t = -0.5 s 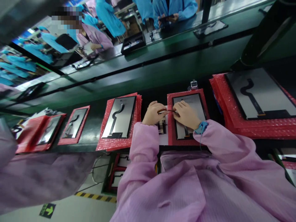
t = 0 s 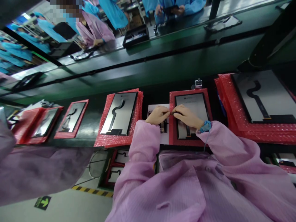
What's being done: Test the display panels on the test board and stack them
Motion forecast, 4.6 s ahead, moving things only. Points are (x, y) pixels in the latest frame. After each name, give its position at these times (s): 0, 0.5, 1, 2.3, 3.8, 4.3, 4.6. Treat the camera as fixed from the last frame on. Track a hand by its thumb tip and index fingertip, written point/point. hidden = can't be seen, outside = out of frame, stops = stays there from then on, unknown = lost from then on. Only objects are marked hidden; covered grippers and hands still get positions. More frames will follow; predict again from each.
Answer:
display panel with black flex cable: (192, 115) (192, 115) (192, 115) (191, 118) (119, 118) stops
red bubble wrap sleeve: (191, 117) (191, 117) (191, 117) (188, 120) (119, 120) stops
display panel with black flex cable: (265, 97) (265, 97) (265, 97) (265, 97) (265, 97) (265, 97) (254, 106)
red bubble wrap sleeve: (263, 101) (263, 101) (263, 101) (263, 101) (263, 101) (262, 104) (253, 109)
orange ribbon cable: (167, 112) (169, 113) (169, 113) (159, 101) stops
left hand: (169, 113)/(167, 118) (171, 114)/(169, 118) (170, 111)/(168, 116) (182, 132)/(172, 119) (131, 129)/(122, 127) (209, 132)/(209, 126) (244, 114)/(232, 117)
right hand: (173, 114)/(172, 116) (175, 115)/(175, 117) (173, 114)/(176, 116) (204, 84)/(203, 83) (193, 101)/(203, 85) (245, 123)/(243, 121) (236, 132)/(229, 129)

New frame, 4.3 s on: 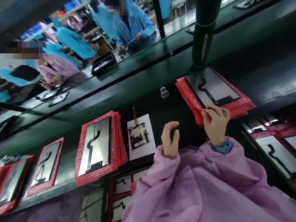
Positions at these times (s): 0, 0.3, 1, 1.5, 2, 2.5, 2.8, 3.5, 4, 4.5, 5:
display panel with black flex cable: (213, 88) (208, 96) (175, 124) (177, 122) (170, 121) stops
red bubble wrap sleeve: (212, 93) (206, 99) (171, 127) (174, 126) (170, 125) stops
blue pen: hidden hidden hidden hidden hidden (186, 105) (185, 102) (181, 135) (182, 130) (179, 132) (243, 100)
blue pen cap: hidden hidden hidden hidden hidden hidden hidden (176, 146) (158, 140) stops
left hand: (176, 130)/(175, 124) (194, 106)/(192, 110) (165, 134)/(163, 133) (160, 128)/(165, 131) (156, 127)/(164, 130) (169, 142)/(165, 134) (169, 142)/(165, 135) (179, 146)/(179, 155) (157, 141)/(163, 142) (160, 140)/(163, 137) (160, 140)/(162, 138)
right hand: (203, 112)/(203, 111) (197, 122)/(192, 121) (183, 127)/(185, 116) (185, 127)/(188, 116) (179, 123)/(181, 115) (184, 113)/(184, 106) (187, 107)/(186, 103) (173, 140)/(177, 145) (174, 129)/(179, 131) (172, 131)/(179, 136) (224, 93)/(229, 93)

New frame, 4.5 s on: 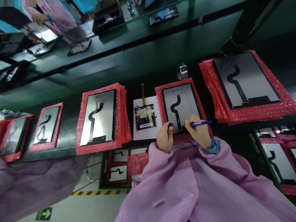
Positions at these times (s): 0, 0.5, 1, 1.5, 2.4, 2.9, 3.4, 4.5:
blue pen: (197, 124) (295, 102) (283, 88) (289, 109) (202, 111) (201, 96) stops
blue pen cap: (170, 125) (170, 126) (169, 125) (181, 133) (187, 126) hidden hidden hidden
orange ribbon cable: (143, 94) (143, 94) (143, 94) (143, 94) (143, 94) (136, 92) (139, 92) (153, 106)
left hand: (171, 127)/(172, 124) (170, 127)/(171, 124) (171, 127)/(170, 124) (181, 134)/(183, 132) (181, 123)/(183, 129) (144, 98)/(140, 90) (139, 84)/(141, 88) (158, 105)/(157, 109)
right hand: (185, 120)/(192, 127) (271, 87)/(279, 89) (255, 90)/(262, 95) (273, 99)/(254, 111) (188, 112)/(177, 117) (178, 108)/(180, 92) (173, 112)/(171, 100) (161, 107)/(164, 110)

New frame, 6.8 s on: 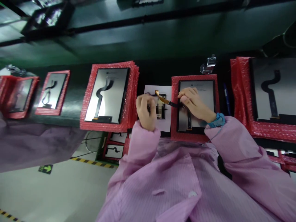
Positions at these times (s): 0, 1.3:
left hand: (156, 100)/(159, 99) (177, 116)/(178, 116)
right hand: (182, 97)/(179, 101) (218, 128)/(222, 107)

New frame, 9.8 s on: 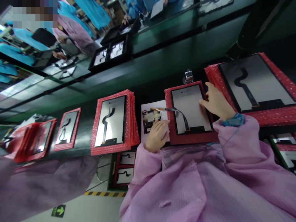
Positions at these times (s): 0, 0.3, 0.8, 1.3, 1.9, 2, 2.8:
orange ribbon cable: (157, 110) (160, 114) (162, 113) (163, 113) (161, 113) (161, 113) (151, 99)
left hand: (166, 130)/(170, 121) (158, 106)/(160, 104) (162, 114)/(161, 117) (163, 114)/(163, 117) (164, 114)/(162, 118) (162, 111)/(161, 115) (184, 131)/(172, 112)
right hand: (198, 99)/(202, 84) (168, 108)/(172, 110) (168, 115)/(170, 115) (168, 114)/(170, 116) (165, 115)/(169, 116) (166, 113)/(170, 115) (197, 78)/(195, 81)

